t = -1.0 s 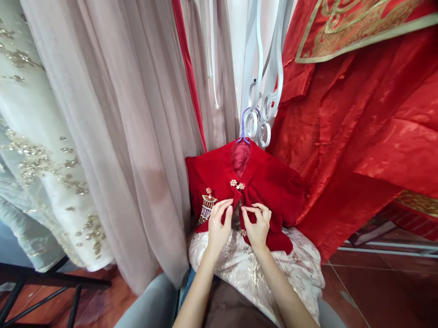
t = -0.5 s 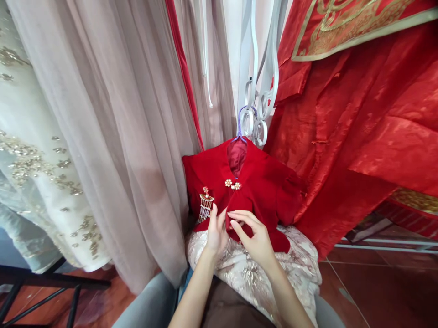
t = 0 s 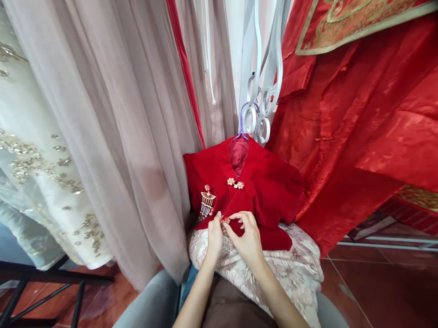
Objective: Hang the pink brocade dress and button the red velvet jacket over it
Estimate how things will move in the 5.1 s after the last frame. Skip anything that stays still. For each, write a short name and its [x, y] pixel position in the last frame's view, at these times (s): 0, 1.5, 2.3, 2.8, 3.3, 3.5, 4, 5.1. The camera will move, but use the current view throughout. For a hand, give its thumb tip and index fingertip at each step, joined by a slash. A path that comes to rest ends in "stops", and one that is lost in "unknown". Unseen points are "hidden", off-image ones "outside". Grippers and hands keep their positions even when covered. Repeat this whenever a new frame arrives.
left hand: [220, 212]/[225, 220] [210, 195]/[210, 191] [212, 215]/[208, 213] [214, 215]/[212, 215] [217, 218]/[215, 216] [217, 218]/[215, 217] [214, 215]/[213, 216] [211, 216]/[209, 215]
right hand: [227, 223]/[230, 219] [215, 193]/[209, 188] [232, 223]/[229, 216] [225, 228]/[223, 217] [223, 222]/[220, 216] [223, 220]/[221, 218] [220, 221]/[216, 212] [222, 217]/[218, 207]

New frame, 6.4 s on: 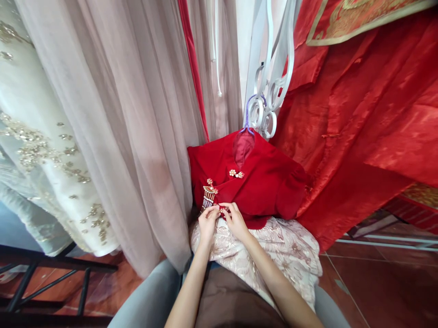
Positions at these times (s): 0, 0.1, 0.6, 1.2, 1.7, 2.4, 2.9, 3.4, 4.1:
left hand: [219, 209]/[218, 208] [220, 210]/[219, 208] [221, 213]/[219, 208] [219, 213]/[219, 210] [221, 214]/[217, 212] [194, 202]/[197, 204] [222, 219]/[219, 216] [227, 220]/[221, 218] [215, 188]/[215, 185]
right hand: [225, 211]/[220, 206] [226, 210]/[221, 205] [225, 209]/[220, 205] [221, 213]/[218, 208] [223, 218]/[220, 211] [266, 204]/[268, 197] [225, 221]/[224, 214] [227, 218]/[226, 218] [234, 219]/[234, 220]

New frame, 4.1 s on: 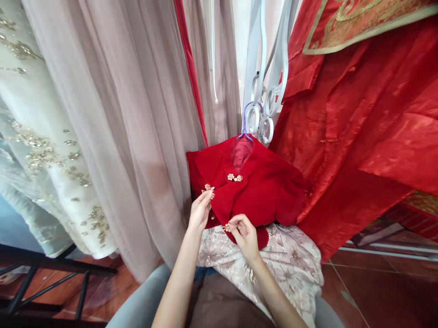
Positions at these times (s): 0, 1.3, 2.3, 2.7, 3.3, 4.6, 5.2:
red velvet jacket: [246, 187] [247, 187] [249, 186] [248, 180] [245, 172] [244, 176] [244, 176]
pink brocade dress: [269, 260] [269, 260] [269, 260] [269, 260] [269, 260] [255, 241] [255, 243]
left hand: [213, 192]/[212, 189] [221, 189]/[217, 182] [231, 171]/[231, 168] [203, 166]/[196, 147] [196, 167]/[196, 164] [197, 156]/[198, 155] [184, 160]/[188, 158]
right hand: [231, 224]/[231, 225] [228, 226]/[228, 228] [236, 205]/[238, 199] [232, 176]/[256, 165] [275, 163]/[275, 171] [285, 162]/[283, 163] [294, 164]/[291, 165]

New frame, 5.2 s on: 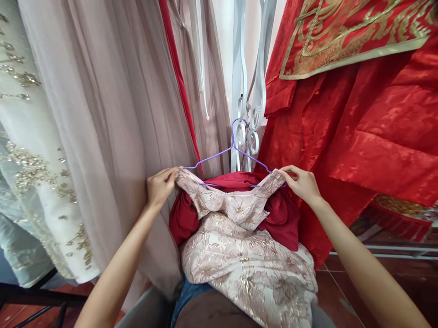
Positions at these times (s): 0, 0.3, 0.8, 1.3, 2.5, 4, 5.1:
red velvet jacket: [236, 185] [236, 185] [236, 185] [236, 185] [236, 185] [234, 198] [233, 194]
pink brocade dress: [243, 248] [242, 250] [245, 251] [244, 252] [242, 251] [243, 266] [243, 266]
purple wire hanger: [233, 160] [233, 160] [232, 158] [231, 159] [233, 147] stops
left hand: [178, 172]/[181, 170] [177, 195]/[178, 197] [196, 178]/[197, 178] [196, 180]/[196, 180] [167, 175]/[169, 175] [198, 204]/[200, 203] [193, 186]/[191, 183]
right hand: [280, 173]/[278, 173] [291, 188]/[289, 189] [289, 185]/[288, 186] [280, 172]/[279, 174] [269, 172]/[266, 172] [262, 203]/[258, 199] [265, 166]/[264, 167]

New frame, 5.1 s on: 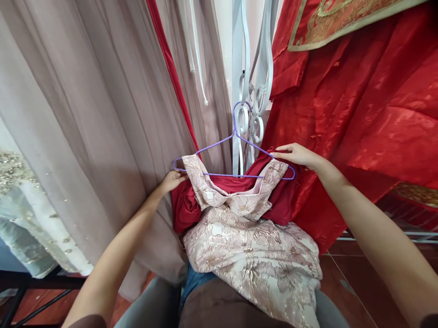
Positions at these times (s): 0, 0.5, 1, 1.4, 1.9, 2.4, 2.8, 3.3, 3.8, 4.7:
red velvet jacket: [235, 186] [235, 167] [238, 176] [238, 178] [238, 181] [238, 186] [238, 187] [237, 188] [238, 189] [239, 192]
left hand: [192, 178]/[190, 175] [163, 133]/[162, 131] [209, 173]/[209, 171] [226, 184]/[219, 171] [226, 188]/[221, 186] [227, 189]/[226, 187] [229, 190]/[226, 187] [230, 189]/[230, 189] [230, 189]/[232, 191] [224, 193]/[234, 200]
right hand: [269, 155]/[268, 156] [290, 131]/[292, 138] [249, 177]/[249, 175] [233, 199]/[243, 186] [235, 189]/[237, 183] [234, 186]/[234, 184] [234, 184]/[233, 182] [235, 184]/[232, 183] [236, 184]/[234, 181] [247, 215]/[247, 206]

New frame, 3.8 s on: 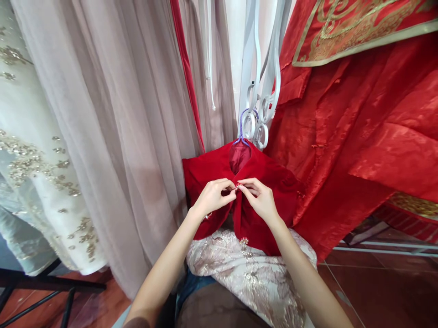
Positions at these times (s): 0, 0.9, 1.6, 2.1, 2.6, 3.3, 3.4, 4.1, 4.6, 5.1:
left hand: [234, 192]/[236, 193] [229, 195]/[237, 203] [219, 211]/[216, 210] [209, 199]/[205, 198] [207, 199]/[208, 196] [211, 202]/[207, 201] [207, 207]/[205, 207] [211, 221]/[210, 217] stops
right hand: [241, 187]/[239, 183] [250, 218]/[250, 209] [237, 223]/[235, 218] [228, 216]/[224, 212] [215, 200]/[208, 196] [217, 201]/[214, 196] [222, 208]/[218, 203] [220, 230]/[218, 226] [218, 221]/[215, 206] [217, 219]/[215, 204]

